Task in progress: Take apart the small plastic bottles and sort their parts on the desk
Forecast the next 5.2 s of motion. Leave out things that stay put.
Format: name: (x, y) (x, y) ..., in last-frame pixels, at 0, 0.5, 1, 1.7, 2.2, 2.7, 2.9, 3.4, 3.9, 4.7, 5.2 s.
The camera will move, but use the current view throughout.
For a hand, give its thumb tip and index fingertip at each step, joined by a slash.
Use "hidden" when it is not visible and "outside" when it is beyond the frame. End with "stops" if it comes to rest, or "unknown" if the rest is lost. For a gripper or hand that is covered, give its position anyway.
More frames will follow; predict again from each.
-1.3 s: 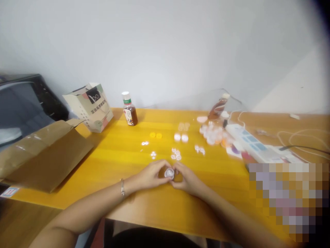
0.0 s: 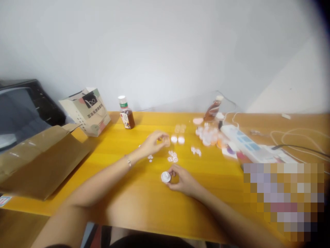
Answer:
clear plastic cap: (167, 141) (174, 129) stops
white plastic ring: (166, 176) (166, 177) (166, 176) (165, 176) (163, 170) (164, 167) (164, 165) (164, 162) (165, 167) stops
white plastic collar: hidden hidden hidden (165, 176) (162, 170) (163, 166) (163, 164) (164, 162) (165, 167) stops
small white nozzle insert: hidden hidden hidden hidden (162, 170) (163, 167) (163, 165) (164, 162) (164, 163) (165, 164) (164, 166)
left hand: (168, 144)/(169, 139) (172, 130)/(173, 124) (167, 172)/(171, 167) (166, 178)/(169, 177) (163, 173)/(166, 172) (166, 169)/(162, 168) (166, 167)/(164, 166) (165, 165)/(166, 159) (163, 169)/(169, 162) (164, 167)/(167, 161) (164, 169)/(168, 164)
right hand: (169, 182)/(169, 177) (169, 183)/(169, 177) (169, 182)/(169, 177) (165, 183)/(165, 180) (165, 182)/(166, 181) (168, 179)/(165, 174) (167, 170)/(165, 169) (166, 162)/(163, 165) (166, 165)/(163, 166) (169, 162)/(169, 162) (167, 163)/(170, 166)

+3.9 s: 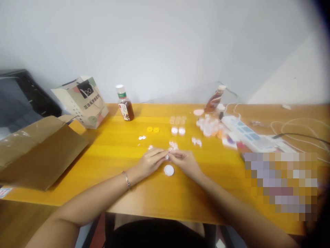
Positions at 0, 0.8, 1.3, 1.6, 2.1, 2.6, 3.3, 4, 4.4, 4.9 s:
white plastic ring: (167, 156) (169, 154) (169, 156) (179, 145) (179, 146) (179, 146) (179, 146) (179, 146) hidden hidden
white plastic collar: (167, 157) (166, 154) (166, 156) (161, 149) (162, 149) (165, 152) (168, 155) stops
left hand: (164, 159)/(170, 152) (165, 157)/(168, 151) (165, 159)/(170, 154) (162, 153)/(163, 149) (162, 153)/(165, 145) (164, 154)/(166, 145) (166, 156)/(169, 158) (167, 154)/(167, 161) stops
right hand: (168, 155)/(165, 156) (170, 152)/(170, 152) (168, 153)/(172, 156) (179, 144)/(181, 147) (180, 146)/(180, 146) (175, 147)/(175, 150) (170, 155)/(167, 156) (170, 154)/(168, 159) (170, 152)/(168, 157) (171, 151)/(169, 153)

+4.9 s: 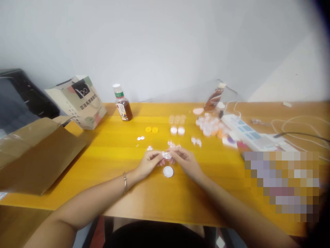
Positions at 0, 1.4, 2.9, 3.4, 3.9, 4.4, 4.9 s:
white plastic collar: (168, 156) (171, 147) hidden hidden hidden hidden hidden
small white nozzle insert: (164, 155) (166, 156) (204, 142) hidden hidden hidden hidden
short white plastic bottle body: (168, 172) (168, 172) (168, 171) (168, 172) (169, 169) (192, 131) (188, 131)
left hand: (164, 154)/(166, 161) (165, 155)/(167, 161) (169, 182)/(174, 167) (169, 181)/(172, 165) (170, 178)/(169, 163) stops
right hand: (170, 152)/(168, 154) (171, 145)/(170, 146) (205, 141)/(202, 141) (191, 144)/(193, 145) (171, 174)/(172, 172) (193, 134)/(194, 134) (189, 133)/(191, 135)

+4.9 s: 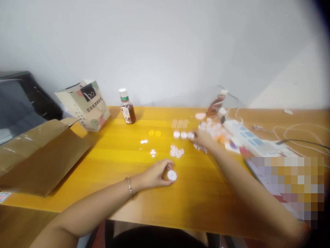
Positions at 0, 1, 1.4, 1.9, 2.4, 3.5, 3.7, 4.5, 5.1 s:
tiny white plastic plug: (172, 175) (172, 173) (170, 172) (169, 172) (155, 153) (155, 153) hidden hidden hidden
tiny white plastic valve: hidden hidden hidden hidden (170, 173) (170, 172) (171, 172) (171, 169) (152, 156)
left hand: (173, 182)/(175, 166) (170, 175)/(171, 171) (171, 173)/(170, 172) (169, 174)/(168, 173) (155, 159)/(156, 158) (171, 175)/(171, 172) (171, 174)/(171, 171) (169, 169)/(169, 168) (154, 155)/(152, 155)
right hand: (192, 138)/(194, 139) (174, 179)/(172, 175) (173, 178)/(171, 174) (172, 178)/(170, 174) (173, 179)/(170, 173) (173, 177)/(172, 172) (172, 176)/(173, 173) (173, 177)/(172, 173) (173, 177)/(170, 171)

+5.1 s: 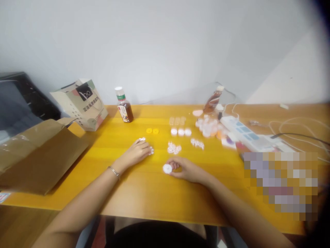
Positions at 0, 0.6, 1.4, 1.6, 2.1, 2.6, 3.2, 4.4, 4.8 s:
white round base with a hole: (168, 169) (168, 169) (168, 169) (168, 169) (167, 168) (167, 168) (167, 169) (143, 130) (143, 130)
small white plastic washer: hidden hidden hidden hidden hidden hidden hidden (167, 169) (156, 158)
left hand: (151, 152)/(150, 153) (165, 167)/(165, 167) (164, 167)/(165, 168) (166, 168)/(166, 168) (161, 161)/(161, 162) (138, 147)/(137, 149) (158, 163)/(159, 161) (143, 132)/(143, 134) (168, 175)/(174, 168)
right hand: (170, 172)/(167, 167) (169, 172)/(169, 168) (169, 172)/(168, 168) (169, 171)/(168, 168) (170, 172)/(167, 167) (171, 172)/(167, 166) (171, 173)/(168, 167) (183, 151)/(183, 152) (207, 133)/(209, 127)

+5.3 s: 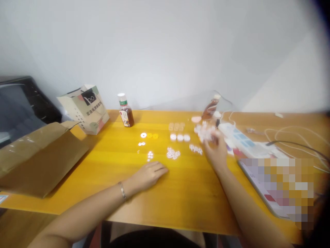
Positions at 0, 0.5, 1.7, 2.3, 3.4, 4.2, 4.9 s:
small white plastic washer: (145, 153) (136, 144) (139, 143) stops
small capped plastic bottle: (208, 137) (172, 166) (169, 167) (169, 170) (167, 168) (168, 167) (165, 170)
left hand: (161, 172)/(168, 171) (136, 144)/(138, 143) (171, 182)/(165, 170) (169, 178)/(165, 174) (169, 175)/(168, 169) (169, 177)/(167, 163) (165, 169)/(169, 161)
right hand: (206, 140)/(210, 133) (174, 168)/(171, 160) (169, 170)/(169, 162) (165, 169)/(175, 174) (171, 171)/(169, 159) (166, 170)/(166, 166) (162, 177)/(160, 171)

